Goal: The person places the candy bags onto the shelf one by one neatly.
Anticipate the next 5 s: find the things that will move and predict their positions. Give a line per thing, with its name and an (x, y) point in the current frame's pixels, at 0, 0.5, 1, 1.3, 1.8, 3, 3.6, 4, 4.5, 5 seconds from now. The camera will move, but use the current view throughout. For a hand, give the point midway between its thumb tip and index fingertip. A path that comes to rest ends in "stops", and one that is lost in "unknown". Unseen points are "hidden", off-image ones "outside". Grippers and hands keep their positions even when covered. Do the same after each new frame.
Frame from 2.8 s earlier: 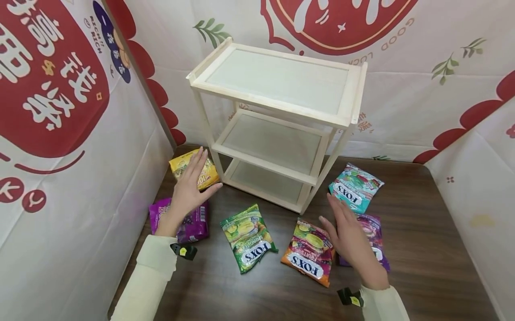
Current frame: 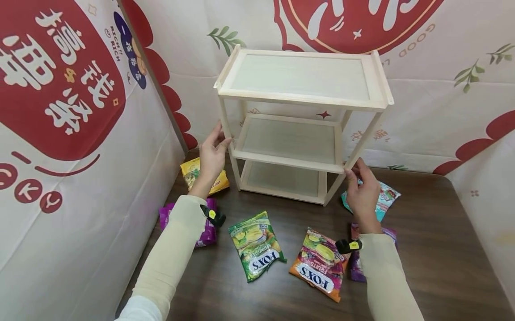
left hand: (234, 128) (244, 131) (244, 131) (244, 133) (244, 132) (227, 180) (235, 206) (247, 217) (262, 233) (255, 235)
right hand: (357, 163) (365, 157) (364, 156) (365, 157) (365, 157) (410, 109) (388, 85) (381, 82) (385, 90) (386, 90)

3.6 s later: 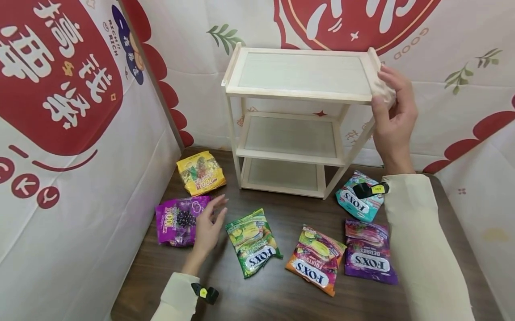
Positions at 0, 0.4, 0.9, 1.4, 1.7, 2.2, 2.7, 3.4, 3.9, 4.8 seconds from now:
green Fox's candy bag: (253, 243) (253, 243) (255, 242) (256, 241) (257, 240) (257, 240) (260, 240) (260, 238) (261, 239) (267, 230)
left hand: (233, 203) (244, 215) (259, 230) (253, 232) (254, 229) (265, 223) (264, 220) (251, 233) (261, 237) (267, 226)

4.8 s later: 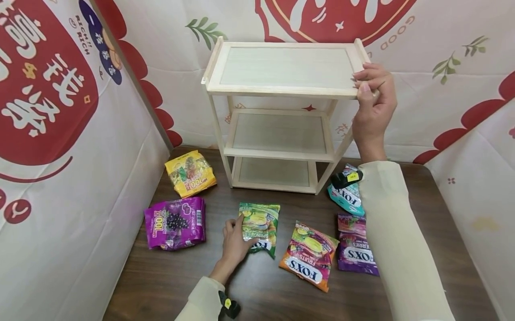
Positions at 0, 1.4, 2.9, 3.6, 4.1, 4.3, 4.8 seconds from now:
green Fox's candy bag: (258, 229) (258, 229) (252, 228) (251, 219) (252, 207) (252, 202) (252, 180)
left hand: (258, 225) (259, 223) (251, 220) (247, 211) (247, 198) (247, 193) (245, 173)

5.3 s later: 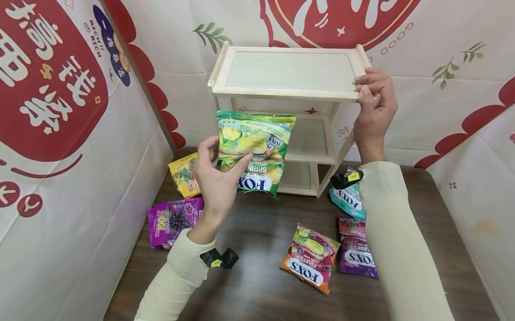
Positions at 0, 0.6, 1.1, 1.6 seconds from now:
green Fox's candy bag: (254, 152) (247, 126) (255, 99) (277, 67)
left hand: (245, 145) (237, 121) (242, 91) (267, 57)
right hand: (371, 86) (371, 86) (373, 76) (407, 64)

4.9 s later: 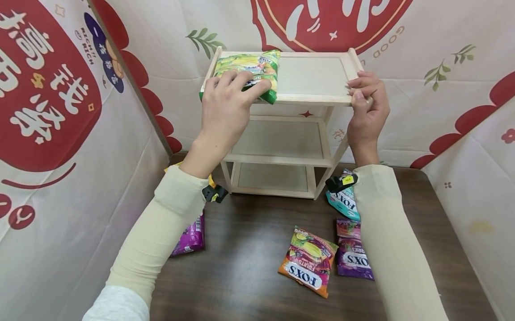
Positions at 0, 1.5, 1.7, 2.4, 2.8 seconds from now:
green Fox's candy bag: (244, 76) (246, 68) (237, 78) (248, 69) (254, 61)
left hand: (267, 87) (268, 76) (269, 80) (284, 75) (288, 66)
right hand: (365, 91) (364, 89) (363, 108) (366, 92) (372, 78)

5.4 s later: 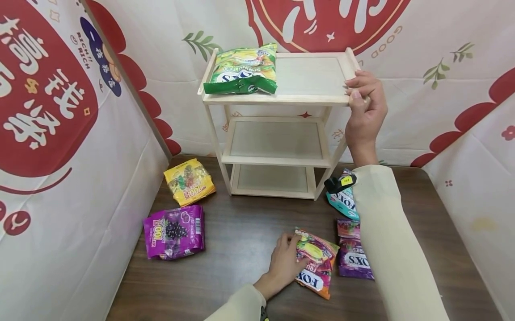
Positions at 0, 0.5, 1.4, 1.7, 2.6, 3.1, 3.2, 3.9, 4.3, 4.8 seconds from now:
orange and magenta Fox's Fruits candy bag: (311, 262) (311, 263) (305, 258) (293, 251) (271, 233) (271, 232) (270, 232) (272, 232) stops
left hand: (314, 247) (312, 249) (306, 243) (293, 237) (268, 224) (268, 228) (271, 228) (271, 226) stops

